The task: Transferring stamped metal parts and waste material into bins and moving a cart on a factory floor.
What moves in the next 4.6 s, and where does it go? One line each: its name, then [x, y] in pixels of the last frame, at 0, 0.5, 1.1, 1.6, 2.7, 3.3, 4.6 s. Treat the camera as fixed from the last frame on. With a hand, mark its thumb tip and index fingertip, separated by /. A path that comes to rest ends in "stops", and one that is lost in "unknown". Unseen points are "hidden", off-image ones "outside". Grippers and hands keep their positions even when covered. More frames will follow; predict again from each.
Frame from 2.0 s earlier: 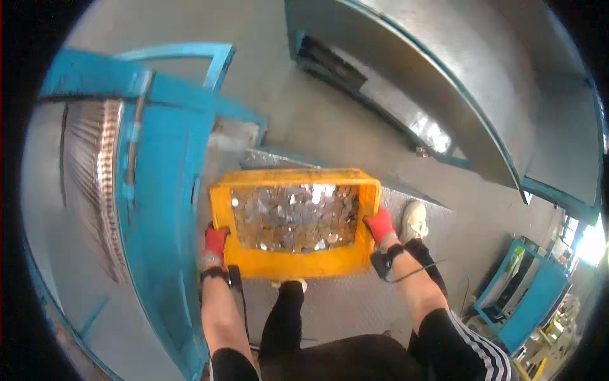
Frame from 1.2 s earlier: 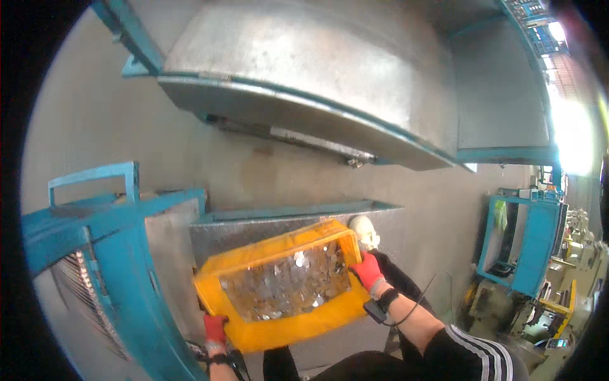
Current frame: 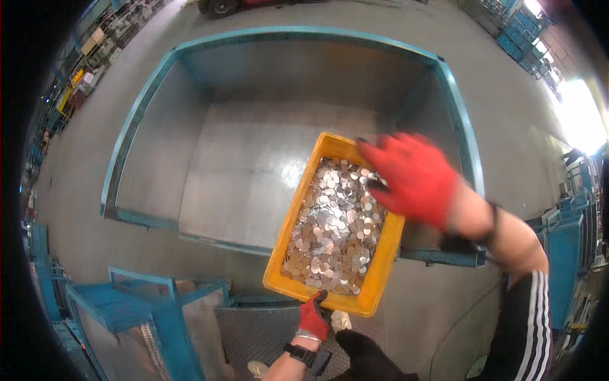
yellow plastic crate of metal discs: [335, 225] [336, 217] [353, 209] stops
blue metal cart marked 09: [281, 148] [227, 202] [154, 268] [168, 280] [159, 310] [176, 261] [273, 205]
left hand: [320, 296]/[322, 292] [328, 311]/[332, 307] [112, 273]/[103, 250] [140, 278]/[127, 252] [147, 322]/[138, 303] [124, 237]/[123, 227] [211, 139]/[216, 132]
right hand: [377, 187]/[369, 149] [454, 267]/[471, 245] outside/[329, 372] outside/[266, 374] [170, 357]/[178, 353] outside [281, 355]/[288, 347]

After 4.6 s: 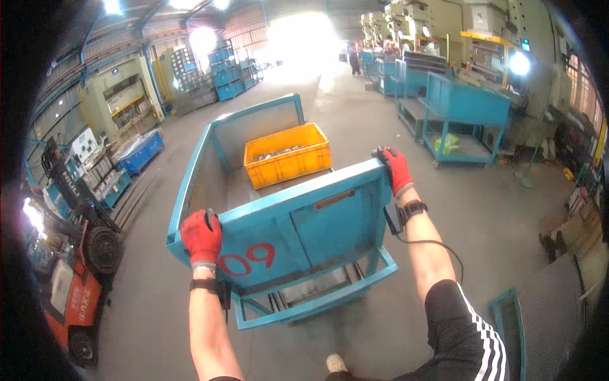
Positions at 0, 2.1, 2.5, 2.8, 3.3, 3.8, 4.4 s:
blue metal cart marked 09: [281, 202] [290, 102] [297, 94] [302, 89] [306, 84] [310, 78] [312, 74]
left hand: [215, 215]/[210, 218] [260, 97]/[259, 98] [270, 88]/[268, 90] [278, 84]/[276, 86] [281, 80]/[279, 81] [289, 74]/[287, 75] [290, 72]/[288, 72]
right hand: [383, 149]/[378, 152] [328, 88]/[329, 92] [329, 81]/[330, 84] [331, 78]/[331, 81] [326, 74]/[327, 76] [329, 69]/[330, 71] [326, 66]/[327, 68]

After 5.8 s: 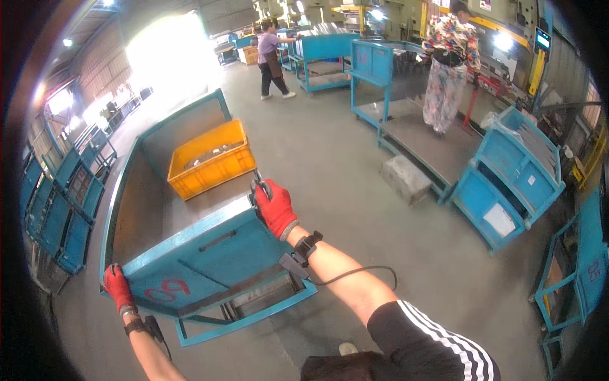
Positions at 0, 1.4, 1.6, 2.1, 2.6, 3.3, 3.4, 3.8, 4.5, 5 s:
blue metal cart marked 09: [195, 217] [188, 115] [189, 111] [191, 100] [192, 96] [191, 86] [191, 86] [192, 83] [194, 76] [188, 76]
left hand: [115, 268]/[113, 268] [141, 140]/[138, 144] [144, 133]/[141, 136] [154, 119]/[152, 122] [153, 115]/[151, 117] [167, 98]/[166, 100] [170, 95]/[169, 98] [173, 88]/[172, 91] [174, 84]/[172, 87] [176, 80]/[175, 82]
right hand: [254, 186]/[259, 193] [216, 93]/[218, 98] [215, 89]/[218, 93] [217, 83]/[219, 86] [210, 80]/[212, 83] [216, 73]/[218, 75] [220, 73]/[221, 75] [220, 68]/[222, 69] [210, 66]/[211, 68] [212, 65]/[212, 67]

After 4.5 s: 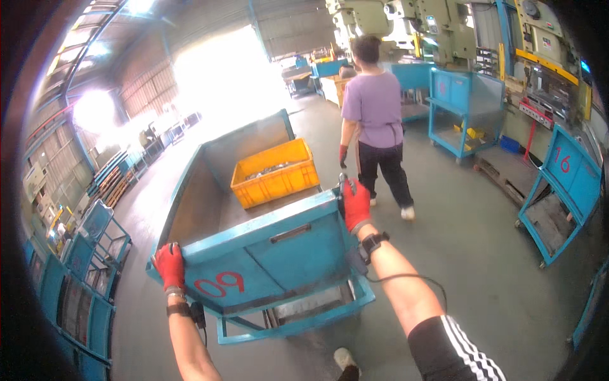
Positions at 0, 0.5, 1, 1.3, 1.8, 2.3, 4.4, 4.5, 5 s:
blue metal cart marked 09: [259, 221] [234, 179] [236, 154] [235, 142] [243, 121] [244, 117] [234, 104] stops
left hand: [175, 246]/[175, 249] [191, 189]/[190, 196] [202, 156]/[200, 162] [206, 143]/[204, 149] [211, 134]/[209, 138] [213, 129]/[211, 131] [216, 110]/[213, 111] stops
right hand: [343, 181]/[344, 188] [321, 143]/[320, 147] [300, 126]/[298, 128] [293, 115]/[291, 117] [277, 107]/[278, 110] [267, 104]/[268, 109] [248, 96]/[248, 98] stops

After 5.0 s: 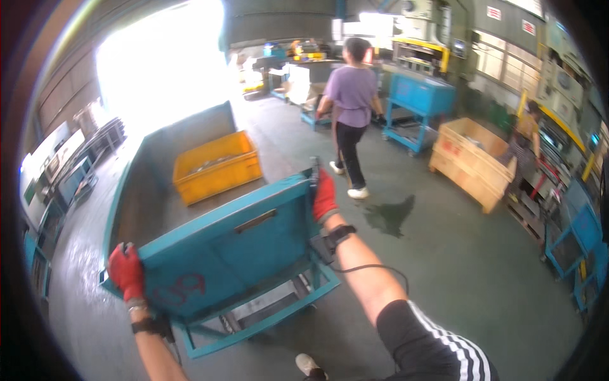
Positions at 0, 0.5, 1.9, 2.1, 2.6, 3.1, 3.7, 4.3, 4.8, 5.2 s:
blue metal cart marked 09: [214, 221] [200, 154] [210, 102] [210, 102] [214, 95] [219, 89] [217, 85] [217, 81] [221, 86] [220, 88]
left hand: [132, 243]/[124, 241] [152, 166]/[146, 168] [179, 107]/[176, 109] [177, 107]/[174, 108] [183, 99]/[179, 100] [189, 91]/[187, 93] [187, 86]/[184, 88] [187, 85]/[185, 86] [191, 84]/[189, 85] [210, 76]/[210, 77]
right hand: [324, 163]/[314, 173] [285, 117]/[278, 126] [252, 88]/[249, 94] [245, 86]/[242, 92] [244, 82]/[242, 86] [243, 79]/[242, 82] [232, 75]/[232, 78] [230, 73]/[230, 75] stops

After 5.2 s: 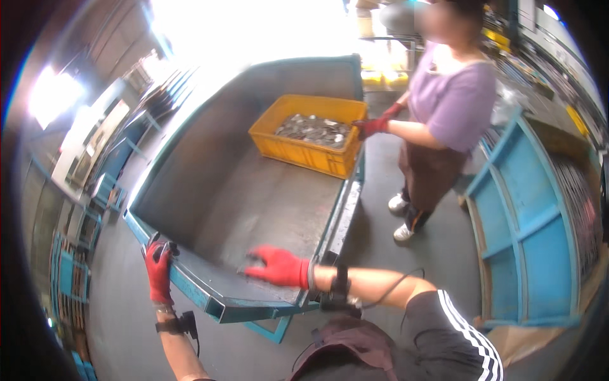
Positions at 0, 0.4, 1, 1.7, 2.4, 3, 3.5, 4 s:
yellow plastic crate of metal discs: [308, 133] [325, 143] [336, 160] [327, 159] [339, 168] [329, 163] [335, 159] [331, 157]
blue metal cart marked 09: [257, 195] [247, 194] [246, 223] [249, 194] stops
left hand: [168, 250]/[171, 246] [169, 252]/[171, 251] [183, 332]/[182, 330] [345, 224]/[355, 219] [338, 227]/[339, 226] [429, 202]/[436, 196] [446, 213]/[459, 206] [373, 107]/[385, 99]
right hand: [247, 270]/[252, 255] [263, 154]/[270, 133] [271, 150]/[280, 146] [342, 192]/[336, 183] [357, 199]/[351, 192] [342, 198]/[341, 192] [329, 183]/[329, 177] [332, 163]/[333, 156]

